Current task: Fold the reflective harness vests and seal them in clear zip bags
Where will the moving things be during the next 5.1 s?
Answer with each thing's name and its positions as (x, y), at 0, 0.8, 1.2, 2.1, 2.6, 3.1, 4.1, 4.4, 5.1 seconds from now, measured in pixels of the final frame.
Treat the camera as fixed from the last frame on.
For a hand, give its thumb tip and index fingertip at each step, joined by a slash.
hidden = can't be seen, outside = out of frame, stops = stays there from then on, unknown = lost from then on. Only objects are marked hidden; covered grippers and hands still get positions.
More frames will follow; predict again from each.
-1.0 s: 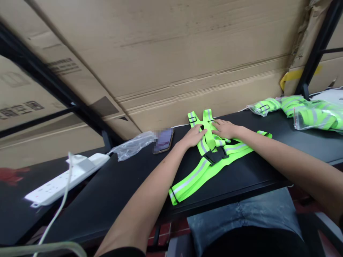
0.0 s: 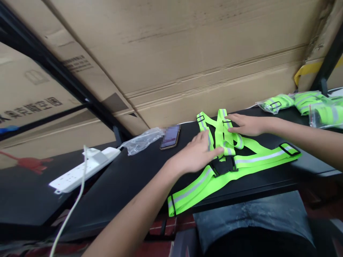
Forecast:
left hand: (227, 155)/(215, 134) (209, 135)/(204, 138) (206, 138)/(199, 134) (226, 179)/(226, 163) (228, 174)/(228, 166) (229, 176)/(230, 166) (184, 194)/(185, 173) (180, 196)/(183, 182) (235, 169)/(234, 153)
right hand: (227, 132)/(223, 119) (226, 141)/(217, 140) (253, 137)/(239, 120) (253, 172)/(247, 164) (232, 172)/(226, 162) (234, 175)/(232, 168) (291, 169)/(280, 154) (299, 168)/(288, 158) (238, 139)/(232, 129)

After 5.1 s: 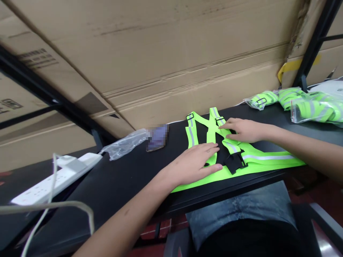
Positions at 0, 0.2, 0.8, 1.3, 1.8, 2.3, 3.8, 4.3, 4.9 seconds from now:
left hand: (223, 166)/(222, 150) (216, 164)/(217, 149) (218, 165)/(217, 149) (217, 166)/(216, 150) (213, 172)/(215, 152) (211, 178)/(210, 150) (224, 183)/(224, 172) (216, 175)/(217, 169) (215, 174)/(215, 168)
right hand: (226, 136)/(221, 127) (225, 128)/(234, 130) (224, 115)/(224, 128) (219, 121)/(220, 120) (229, 119)/(232, 120) (225, 125)/(224, 117) (233, 151)/(230, 140) (234, 170)/(225, 157) (229, 173)/(224, 157)

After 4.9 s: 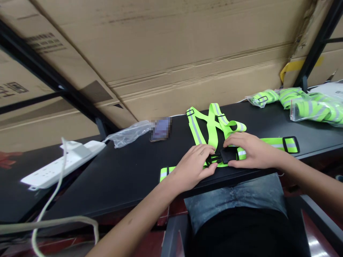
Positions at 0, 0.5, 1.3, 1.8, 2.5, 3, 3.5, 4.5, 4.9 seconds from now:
neon green reflective harness vest: (219, 144) (219, 144) (221, 142) (224, 145) (224, 145) (223, 146) (221, 148) (211, 146) (211, 146)
left hand: (216, 164)/(215, 158) (218, 166)/(217, 159) (228, 170)/(225, 138) (227, 174)/(223, 159) (220, 171)/(219, 156) (186, 179)/(186, 164) (174, 178)/(169, 161) (182, 146)/(182, 139) (183, 143)/(184, 139)
right hand: (228, 163)/(224, 149) (231, 165)/(223, 150) (228, 168)/(218, 140) (241, 166)/(241, 151) (243, 165)/(234, 152) (283, 154)/(276, 137) (281, 145)/(282, 131) (207, 148)/(214, 151) (215, 182)/(208, 165)

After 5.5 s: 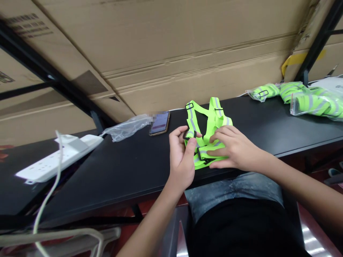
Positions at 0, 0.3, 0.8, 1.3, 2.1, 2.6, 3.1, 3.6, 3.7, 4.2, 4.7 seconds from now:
neon green reflective harness vest: (209, 137) (214, 129) (218, 130) (218, 132) (216, 136) (214, 137) (217, 138) (219, 140) (221, 141) (219, 140) (216, 137)
left hand: (195, 138)/(188, 129) (231, 141)/(221, 129) (229, 152)/(227, 140) (225, 160)/(228, 147) (222, 166)/(228, 156) (221, 165)/(226, 159) (222, 165)/(227, 158) (223, 180)/(229, 167) (220, 179)/(230, 171) (215, 158)/(217, 150) (214, 140)/(217, 137)
right hand: (211, 163)/(209, 155) (222, 160)/(212, 156) (234, 167)/(225, 169) (231, 165)/(223, 153) (213, 126)/(208, 125) (216, 131)/(217, 132) (236, 165)/(229, 148) (235, 174)/(231, 164) (238, 172)/(232, 168) (230, 150)/(235, 152) (223, 136)/(227, 136)

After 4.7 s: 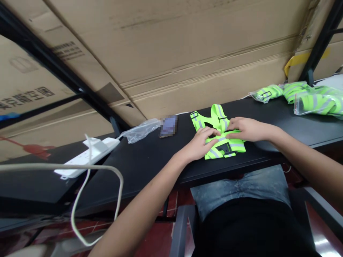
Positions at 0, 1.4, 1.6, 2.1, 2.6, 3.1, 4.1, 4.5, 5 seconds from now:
neon green reflective harness vest: (220, 138) (220, 133) (220, 132) (216, 130) (215, 128) (215, 128) (221, 129) (222, 125) (218, 126)
left hand: (218, 140)/(221, 138) (223, 156)/(218, 140) (219, 149)/(219, 142) (212, 125)/(211, 134) (210, 124)/(206, 134) (214, 132)/(208, 135) (219, 139)/(217, 133) (218, 125)/(213, 133) (216, 120)/(204, 118)
right hand: (226, 137)/(230, 137) (234, 154)/(230, 134) (234, 144)/(228, 138) (224, 122)/(230, 125) (215, 114)/(221, 121) (221, 135)/(226, 133) (231, 138)/(225, 128) (230, 126)/(232, 127) (223, 119)/(226, 115)

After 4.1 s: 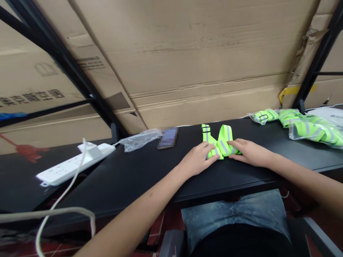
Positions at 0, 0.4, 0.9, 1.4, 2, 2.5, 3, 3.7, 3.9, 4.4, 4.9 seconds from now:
neon green reflective harness vest: (221, 146) (222, 142) (218, 143) (220, 141) (216, 139) (217, 140) (211, 140) (209, 141) (208, 140) (231, 125) (239, 119)
empty clear zip bag: (140, 139) (140, 139) (140, 139) (140, 139) (140, 139) (140, 139) (140, 139) (140, 139) (140, 139) (143, 140) (216, 136)
left hand: (219, 156)/(217, 150) (218, 142)/(213, 149) (216, 136)/(205, 133) (221, 147)/(211, 143) (211, 132)/(208, 133) (215, 145)/(214, 139) (210, 141)/(209, 134) (206, 131)/(206, 126) (197, 126)/(200, 127) (151, 139)/(148, 141) (206, 141)/(208, 145)
right hand: (230, 156)/(225, 145) (230, 144)/(232, 145) (223, 136)/(226, 132) (224, 151)/(223, 139) (220, 133)/(223, 136) (216, 145)/(217, 135) (204, 149)/(208, 134) (207, 143)/(207, 136) (207, 142)/(207, 136) (225, 119)/(223, 119) (237, 108)/(231, 112)

